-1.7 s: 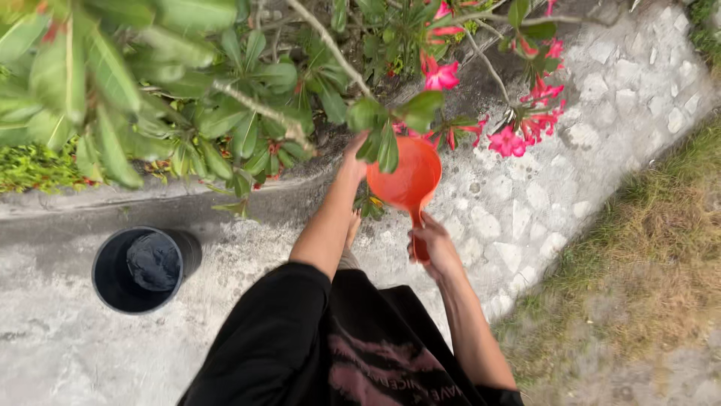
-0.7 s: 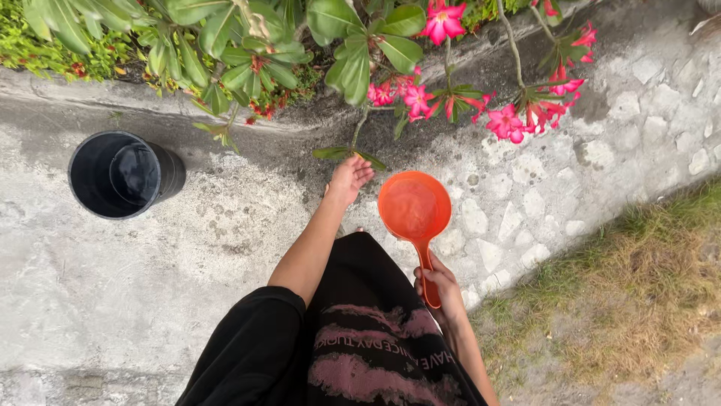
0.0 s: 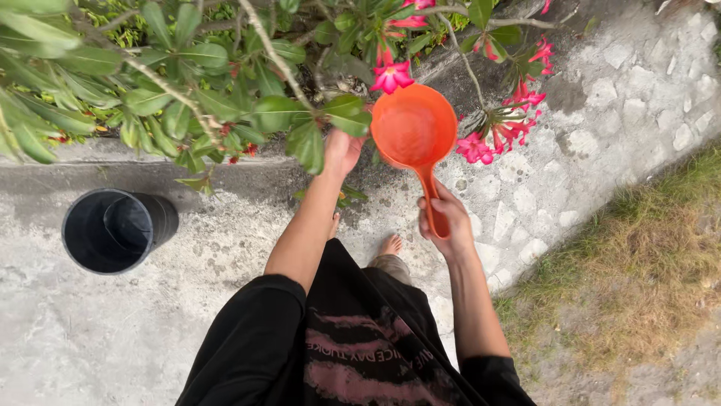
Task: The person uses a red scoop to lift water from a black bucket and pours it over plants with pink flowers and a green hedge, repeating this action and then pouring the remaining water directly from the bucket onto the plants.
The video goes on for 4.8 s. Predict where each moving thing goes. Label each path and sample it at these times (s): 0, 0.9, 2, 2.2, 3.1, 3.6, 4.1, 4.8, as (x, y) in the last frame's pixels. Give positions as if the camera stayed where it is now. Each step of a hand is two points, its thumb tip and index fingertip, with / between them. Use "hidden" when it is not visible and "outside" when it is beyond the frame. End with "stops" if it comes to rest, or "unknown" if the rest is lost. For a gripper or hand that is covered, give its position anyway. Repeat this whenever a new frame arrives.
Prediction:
red-orange plastic water scoop: (415, 133) (615, 118) outside outside outside outside outside (535, 178)
left hand: (356, 111)/(363, 105) (535, 88)/(541, 77) outside outside outside outside outside (514, 215)/(486, 209)
right hand: (436, 203)/(425, 176) (644, 189)/(621, 162) outside outside outside outside outside (620, 130)/(570, 144)

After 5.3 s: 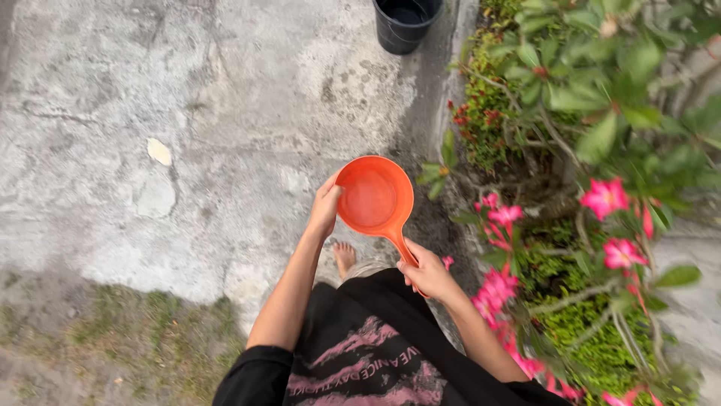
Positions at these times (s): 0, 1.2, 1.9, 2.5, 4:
red-orange plastic water scoop: (375, 201) outside outside outside outside
left hand: (340, 192)/(347, 170) outside outside outside outside
right hand: (399, 266)/(396, 237) outside outside outside outside

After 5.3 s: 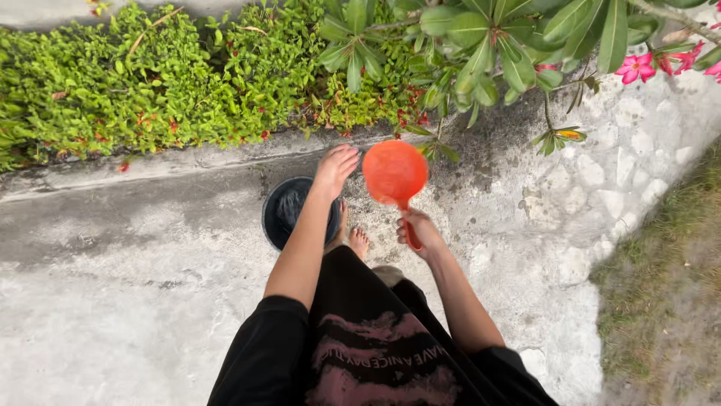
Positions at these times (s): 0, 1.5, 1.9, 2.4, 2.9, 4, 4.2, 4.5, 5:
red-orange plastic water scoop: (395, 177) (237, 75) (301, 39) (318, 26) (265, 45) (302, 7) (278, 16) (246, 37) (207, 11)
left hand: (344, 152)/(349, 147) (194, 87)/(196, 82) (200, 61)/(201, 56) (202, 55)/(203, 50) (172, 53)/(172, 46) (193, 56)/(195, 52) (188, 60)/(188, 56) (183, 68)/(181, 62) (146, 86)/(147, 82)
right hand: (406, 211)/(402, 210) (232, 126)/(249, 106) (289, 76)/(298, 65) (307, 61)/(317, 51) (268, 85)/(272, 68) (307, 42)/(310, 41) (289, 56)/(297, 49) (253, 74)/(260, 66) (225, 63)/(234, 52)

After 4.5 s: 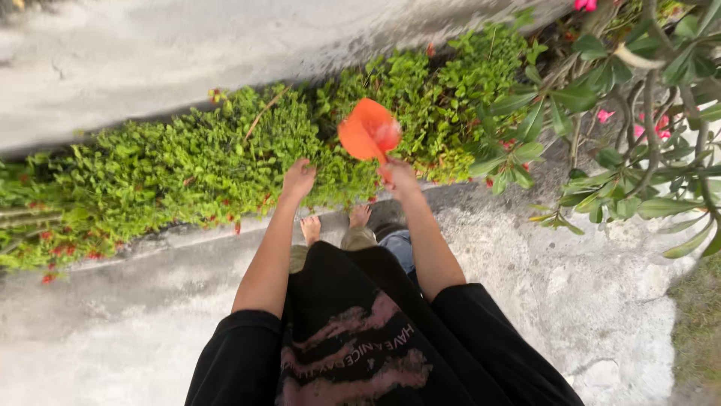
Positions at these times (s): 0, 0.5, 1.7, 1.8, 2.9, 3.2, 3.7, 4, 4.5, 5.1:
red-orange plastic water scoop: (370, 133) (348, 129) (410, 157) (416, 196) (394, 266) (405, 275) (353, 232) (312, 198) (292, 177) (378, 150)
left hand: (315, 170)/(307, 161) (282, 190)/(277, 181) (244, 124)/(278, 112) (271, 146)/(292, 135) (356, 260)/(354, 249) (353, 263)/(350, 252) (313, 225)/(313, 216) (268, 183)/(271, 177) (251, 149)/(265, 144) (324, 114)/(339, 112)
right hand: (379, 170)/(382, 157) (370, 178)/(371, 161) (379, 219)/(389, 214) (393, 246)/(394, 244) (394, 285)/(393, 286) (404, 311)/(401, 303) (371, 276)/(365, 270) (332, 244)/(331, 240) (314, 227)/(311, 220) (382, 216)/(388, 198)

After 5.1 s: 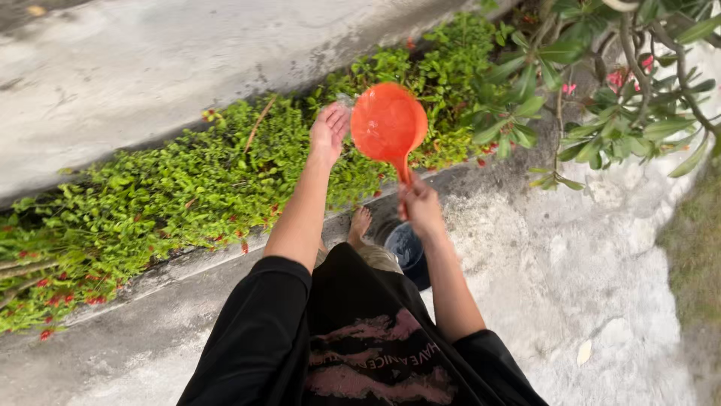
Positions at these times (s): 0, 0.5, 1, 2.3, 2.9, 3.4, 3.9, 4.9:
red-orange plastic water scoop: (389, 126) (493, 59) (544, 33) (465, 73) (388, 123) (324, 167) (363, 171) (327, 161)
left hand: (324, 106)/(337, 102) (403, 53)/(413, 51) (423, 45)/(430, 44) (362, 94)/(365, 93) (320, 129)/(328, 125) (270, 165)/(284, 159) (284, 170)/(299, 165) (279, 179)/(286, 171)
right hand: (403, 190)/(404, 173) (479, 131)/(483, 111) (525, 88)/(529, 73) (469, 126)/(466, 113) (409, 182)/(404, 163) (346, 217)/(342, 199) (371, 225)/(376, 205) (362, 214)/(357, 189)

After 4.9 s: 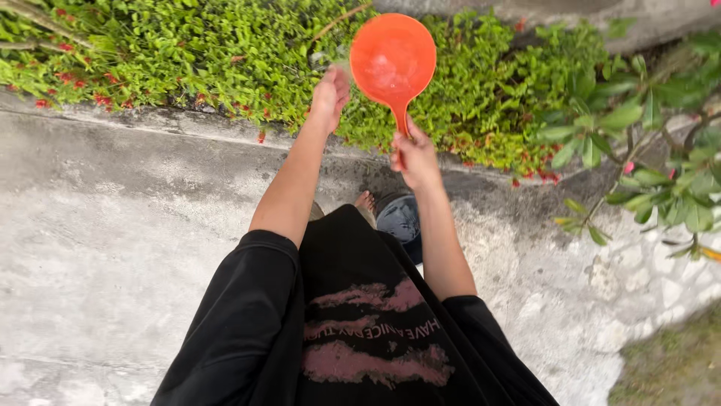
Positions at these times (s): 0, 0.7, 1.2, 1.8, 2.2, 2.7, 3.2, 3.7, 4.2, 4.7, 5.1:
red-orange plastic water scoop: (393, 64) outside outside outside outside (234, 10) (396, 64) (423, 119) (159, 3) (343, 148) (404, 243)
left hand: (332, 71)/(341, 71) outside outside outside outside (234, 32)/(232, 39) (355, 46)/(364, 50) (313, 93)/(310, 97) (172, 38)/(181, 44) (235, 65)/(230, 65) (348, 169)/(347, 158)
right hand: (397, 135)/(403, 112) (253, 47)/(265, 19) (271, 21)/(291, 1) (256, 55)/(277, 27) (171, 67)/(185, 31) (253, 105)/(267, 73) (375, 142)/(385, 121) (405, 187)/(417, 169) (195, 112)/(194, 63) (315, 191)/(317, 183) (386, 261)/(387, 259)

